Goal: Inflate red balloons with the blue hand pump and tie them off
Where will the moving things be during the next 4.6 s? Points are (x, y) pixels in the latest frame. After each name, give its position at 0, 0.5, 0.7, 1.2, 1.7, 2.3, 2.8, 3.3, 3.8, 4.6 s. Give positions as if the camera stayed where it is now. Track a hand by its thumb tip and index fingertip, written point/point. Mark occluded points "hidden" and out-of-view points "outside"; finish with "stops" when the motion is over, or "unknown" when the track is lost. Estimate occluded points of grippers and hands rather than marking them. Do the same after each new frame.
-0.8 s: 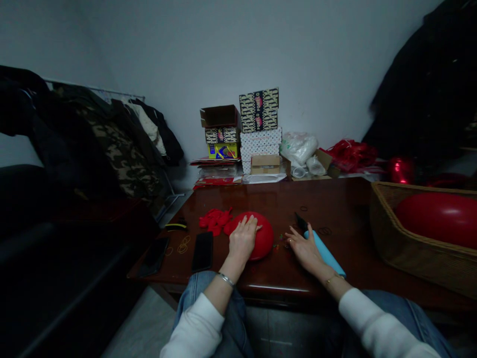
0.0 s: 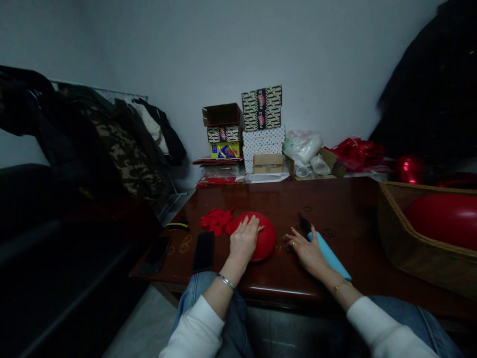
small rubber band: (284, 244) (288, 240) (276, 228) (263, 225) (263, 225) (265, 233) (270, 237) (271, 236) (270, 239) (259, 229)
left hand: (260, 229)/(259, 220) (260, 230)/(260, 220) (261, 230)/(260, 220) (256, 229)/(260, 219) (256, 230)/(260, 221) (257, 231)/(262, 223) (263, 234)/(266, 226) (263, 233)/(266, 226) (264, 236)/(269, 227) (254, 231)/(261, 219)
right hand: (296, 245)/(289, 249) (298, 241)/(289, 240) (284, 230)/(276, 229) (271, 226)/(264, 225) (269, 226)/(263, 225) (271, 234)/(268, 240) (273, 240)/(279, 242) (276, 238)/(280, 243) (268, 248)/(274, 249) (257, 237)/(253, 215)

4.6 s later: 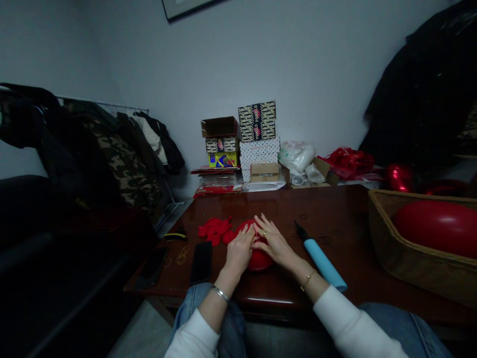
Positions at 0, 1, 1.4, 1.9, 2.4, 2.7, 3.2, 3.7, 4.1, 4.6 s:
inflated red balloon: (256, 247) (256, 250) (260, 249) (259, 244) (257, 247) (256, 250) (258, 250) (259, 250) (259, 255) (260, 258)
left hand: (252, 240)/(258, 228) (248, 237)/(252, 223) (253, 240)/(256, 224) (248, 239)/(252, 235) (252, 244)/(256, 242) (252, 242)/(257, 242) (253, 244)/(261, 239) (254, 248)/(262, 242) (251, 246)/(258, 244) (244, 255)/(248, 258)
right hand: (254, 246)/(250, 224) (250, 241)/(245, 227) (252, 240)/(246, 238) (254, 242)/(247, 244) (257, 246)/(251, 250) (258, 245)/(250, 246) (259, 245)/(256, 251) (260, 247)/(259, 254) (256, 247)/(254, 252) (258, 250)/(255, 252)

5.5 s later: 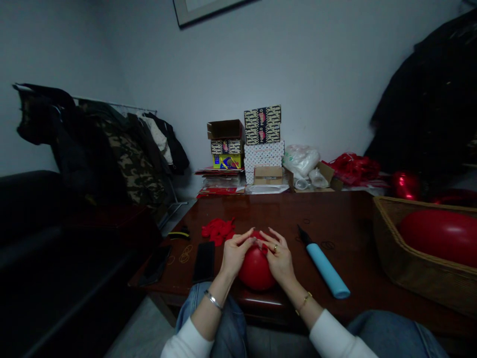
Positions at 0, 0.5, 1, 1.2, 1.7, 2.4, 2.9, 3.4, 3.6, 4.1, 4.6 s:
inflated red balloon: (258, 263) (258, 260) (260, 260) (264, 261) (268, 263) (268, 262) (265, 262) (265, 260) (267, 259) (270, 255) (272, 255)
small rubber band: hidden hidden hidden hidden hidden (271, 254) (262, 241) (257, 244) hidden hidden hidden
left hand: (254, 240)/(253, 231) (265, 251)/(265, 239) (258, 246)/(261, 249) (261, 251)/(266, 253) (263, 257)/(268, 256) (261, 246)/(264, 248) (256, 244)/(260, 243) (256, 239)/(254, 243) (259, 243)/(256, 245) (255, 248)/(260, 243) (256, 250)/(260, 246)
right hand: (264, 246)/(257, 241) (266, 247)/(258, 239) (268, 249)/(262, 235) (271, 245)/(261, 234) (273, 246)/(264, 247) (277, 254)/(281, 262) (269, 239)/(264, 230) (260, 246)/(259, 238) (259, 247)/(256, 243) (262, 245)/(261, 247) (261, 246)/(259, 248)

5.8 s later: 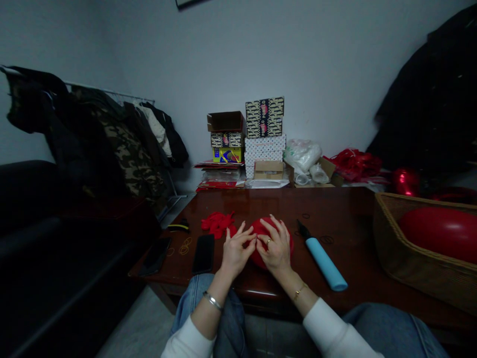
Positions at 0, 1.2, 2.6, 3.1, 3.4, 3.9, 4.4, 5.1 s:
inflated red balloon: (269, 245) (270, 246) (259, 250) stops
left hand: (254, 242)/(258, 239) (252, 244)/(258, 241) (253, 240)/(255, 228) (262, 247)/(259, 227) (251, 235)/(256, 226) stops
right hand: (260, 238)/(257, 238) (260, 240)/(257, 242) (263, 240)/(256, 236) (257, 245)/(252, 239) (254, 251)/(258, 229) (256, 252)/(258, 231) (254, 244)/(252, 240) (259, 239)/(260, 232)

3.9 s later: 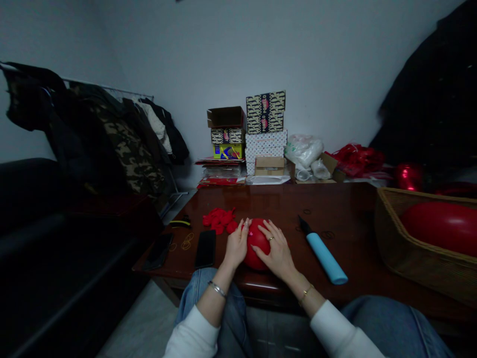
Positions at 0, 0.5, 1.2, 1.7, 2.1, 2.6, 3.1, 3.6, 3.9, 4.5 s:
inflated red balloon: (259, 245) (261, 245) (261, 245) (261, 243) (263, 239) (276, 224) (293, 216) (322, 211) (350, 208) (411, 197)
left hand: (248, 227)/(253, 221) (252, 230)/(255, 222) (250, 229)/(255, 222) (252, 229)/(256, 219) (253, 226)/(258, 216) (265, 220)/(273, 212) (281, 216)/(288, 206) (309, 213)/(318, 201) (332, 210)/(344, 198) (386, 202)/(404, 188)
right hand: (257, 247)/(259, 227) (256, 239)/(254, 235) (261, 234)/(262, 227) (255, 255)/(265, 221) (258, 258)/(267, 217) unknown

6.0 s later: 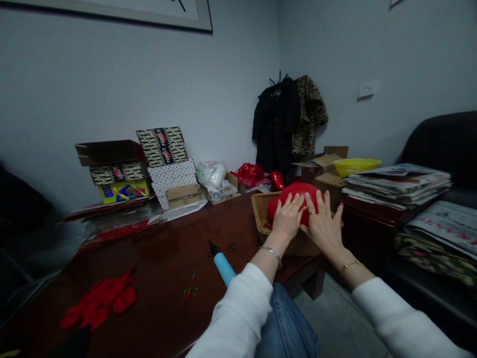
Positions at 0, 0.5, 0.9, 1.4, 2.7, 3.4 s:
inflated red balloon: (300, 205) (302, 207) (302, 211) (244, 223) stops
deflated red balloon: (124, 299) (124, 299) (124, 299) (124, 299) (124, 299) (147, 275)
left hand: (303, 210)/(305, 198) (302, 220)/(296, 204) (264, 217)/(261, 204) (206, 242)/(201, 226) (131, 315)/(132, 287) (141, 263)/(153, 269)
right hand: (299, 220)/(308, 195) (297, 225)/(307, 200) (273, 223)/(285, 196) (219, 242)/(225, 214) (156, 288)/(156, 262) (161, 288)/(165, 260)

